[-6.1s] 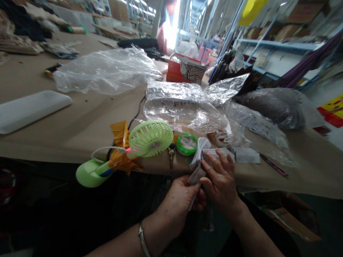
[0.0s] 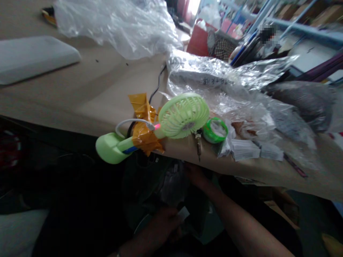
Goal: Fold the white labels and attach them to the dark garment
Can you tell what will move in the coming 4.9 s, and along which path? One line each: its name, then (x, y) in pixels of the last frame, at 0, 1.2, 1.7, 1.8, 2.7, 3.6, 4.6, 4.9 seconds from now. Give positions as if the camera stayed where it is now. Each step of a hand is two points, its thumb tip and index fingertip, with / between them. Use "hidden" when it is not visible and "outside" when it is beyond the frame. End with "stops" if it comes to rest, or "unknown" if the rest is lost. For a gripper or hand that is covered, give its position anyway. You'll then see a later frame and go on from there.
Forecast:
white printed label: (182, 214) (229, 192) (233, 200) (230, 203) (211, 202) (215, 203) (209, 204) (217, 219)
left hand: (185, 215)/(181, 228) (238, 182)/(235, 183) (244, 185)/(237, 189) (240, 186)/(230, 189) (221, 191)/(213, 195) (222, 187)/(221, 194) (216, 188)/(217, 196) (223, 199)/(229, 213)
right hand: (179, 170)/(180, 166) (259, 183)/(254, 184) (243, 217)/(230, 214) (246, 214)/(236, 203) (262, 168)/(269, 155) (280, 182)/(280, 179) (221, 224)/(221, 207) (230, 211)/(208, 188)

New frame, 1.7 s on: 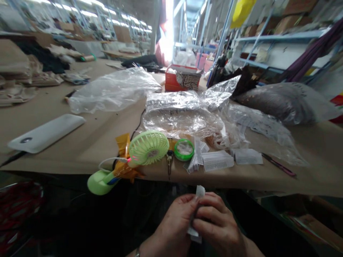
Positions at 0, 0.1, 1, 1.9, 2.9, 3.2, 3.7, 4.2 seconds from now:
white printed label: (196, 212) (192, 215) (188, 219) (190, 219) (178, 219) (183, 233) (178, 234) (175, 240)
left hand: (203, 196)/(205, 201) (200, 197)/(201, 202) (195, 206)/(193, 212) (194, 202)/(198, 209) (183, 203)/(186, 210) (188, 212)/(196, 226) (183, 215)/(190, 230) (182, 218)/(188, 232)
right hand: (202, 227)/(193, 226) (201, 222)/(192, 214) (238, 175)/(242, 161) (243, 187)/(240, 185) (187, 237)/(184, 220) (191, 223)/(180, 205) (188, 216)/(182, 197) (185, 216)/(180, 198)

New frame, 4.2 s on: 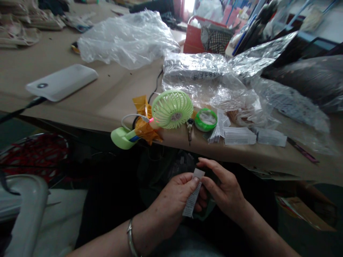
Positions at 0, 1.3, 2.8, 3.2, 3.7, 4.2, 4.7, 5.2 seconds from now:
white printed label: (193, 193) (188, 159) hidden hidden (211, 146) (203, 173) (209, 173) (205, 175)
left hand: (201, 179)/(206, 190) (186, 150)/(191, 156) (183, 159)/(185, 154) (187, 167)/(191, 168) (214, 154)/(215, 155) (210, 163)/(211, 164) (219, 164)/(222, 167) (216, 162)/(215, 168)
right hand: (203, 177)/(199, 162) (193, 151)/(192, 154) (223, 143)/(221, 137) (223, 134)/(219, 133) (217, 168)/(212, 170) (235, 150)/(233, 140) (228, 170)/(222, 173) (241, 167)/(241, 154)

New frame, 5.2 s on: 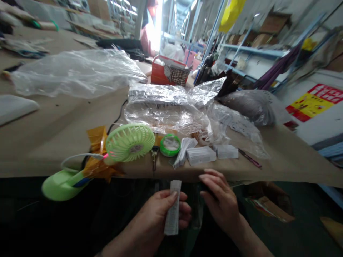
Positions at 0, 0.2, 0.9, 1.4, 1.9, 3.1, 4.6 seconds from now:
white printed label: (173, 208) (174, 210) (170, 212) (165, 213) (167, 229) (156, 224) (152, 190)
left hand: (183, 190)/(185, 196) (183, 193)/(183, 199) (179, 197)/(182, 199) (174, 199)/(177, 202) (177, 212)/(179, 229) (164, 207)/(171, 211) (150, 181)/(156, 186)
right hand: (205, 190)/(202, 178) (220, 168)/(226, 154) (185, 216)/(178, 218) (171, 224)/(164, 227) (179, 220)/(166, 198) (167, 195)/(167, 194) (158, 180)/(157, 183)

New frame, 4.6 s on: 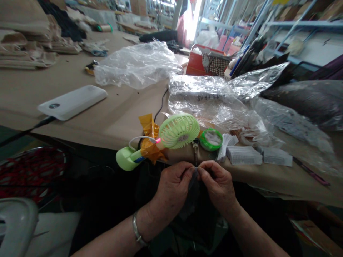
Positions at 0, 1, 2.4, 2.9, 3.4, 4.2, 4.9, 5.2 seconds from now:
white printed label: hidden hidden (209, 200) (214, 205) (217, 207) (211, 209) (205, 206) (205, 212)
left hand: (193, 170)/(198, 176) (192, 189)/(195, 187) (216, 185)/(219, 188) (224, 188)/(229, 194) (231, 198)/(227, 194) (220, 194)/(220, 195) (216, 190)/(217, 195) (217, 195)/(220, 204)
right hand: (200, 171)/(198, 173) (223, 164)/(227, 151) (243, 172)/(239, 166) (222, 215)/(215, 219) (225, 221)/(219, 223) (285, 186)/(281, 183) (213, 219)/(206, 223) (223, 206)/(219, 191)

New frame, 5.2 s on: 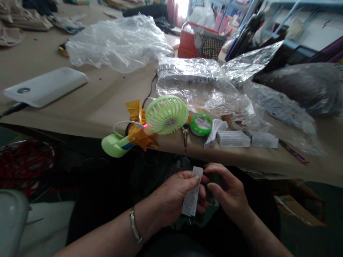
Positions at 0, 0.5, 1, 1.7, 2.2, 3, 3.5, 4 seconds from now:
white printed label: (192, 191) (193, 200) (189, 196) (186, 169) (183, 165) (184, 162) (182, 167) hidden
left hand: (204, 175)/(207, 183) (208, 187)/(205, 201) (200, 182)/(203, 193) (193, 174)/(196, 180) (182, 158)/(186, 164) (181, 153)/(186, 159) (181, 157)/(186, 165) (180, 169)/(185, 169)
right hand: (209, 185)/(206, 172) (202, 190)/(193, 183) (199, 186)/(193, 171) (191, 166)/(193, 172) (187, 158)/(188, 162) (189, 154)/(188, 157) (187, 161)/(186, 163) (201, 134)/(200, 125)

